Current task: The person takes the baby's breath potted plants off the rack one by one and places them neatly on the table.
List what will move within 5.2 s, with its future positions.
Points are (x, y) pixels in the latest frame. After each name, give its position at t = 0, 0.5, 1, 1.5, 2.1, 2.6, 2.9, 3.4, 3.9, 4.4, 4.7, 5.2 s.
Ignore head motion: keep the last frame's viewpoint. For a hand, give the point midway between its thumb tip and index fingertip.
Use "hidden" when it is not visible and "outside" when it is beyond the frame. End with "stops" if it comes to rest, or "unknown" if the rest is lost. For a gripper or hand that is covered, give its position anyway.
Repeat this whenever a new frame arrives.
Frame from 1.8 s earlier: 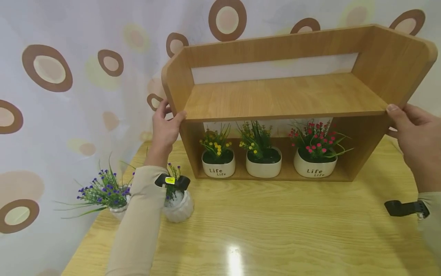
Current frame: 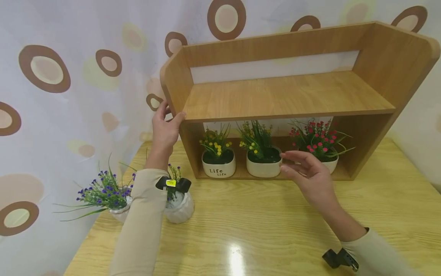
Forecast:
right hand: (288, 161) (255, 165) (237, 164) (233, 158) (230, 153) (229, 153) (230, 154) (229, 156) (230, 155) (229, 156) (228, 157) (228, 161)

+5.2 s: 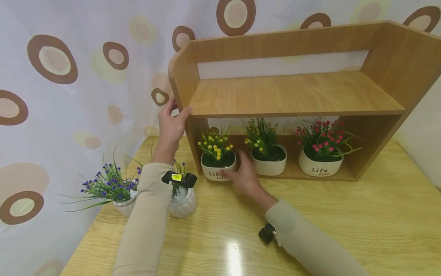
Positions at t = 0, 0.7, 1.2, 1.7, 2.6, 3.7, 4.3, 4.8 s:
yellow flowers in white "Life" pot: (218, 157) (222, 166) (226, 174) (230, 181) (227, 195) (224, 192) stops
right hand: (231, 159) (238, 168) (241, 177) (245, 184) (242, 197) (238, 193) stops

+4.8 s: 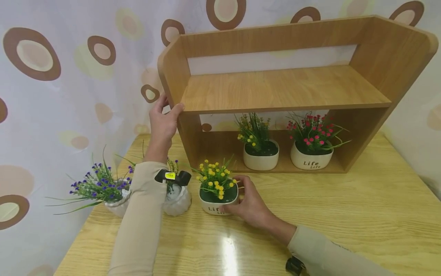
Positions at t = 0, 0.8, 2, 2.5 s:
right hand: (231, 190) (247, 183) (278, 151) unknown

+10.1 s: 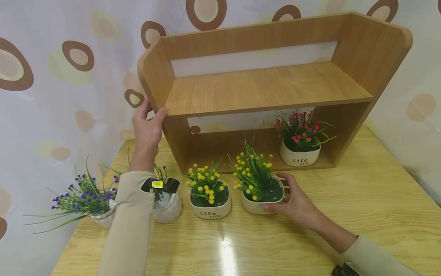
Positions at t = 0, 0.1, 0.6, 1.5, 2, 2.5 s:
right hand: (273, 186) (275, 186) (286, 184) (322, 165) (316, 150) unknown

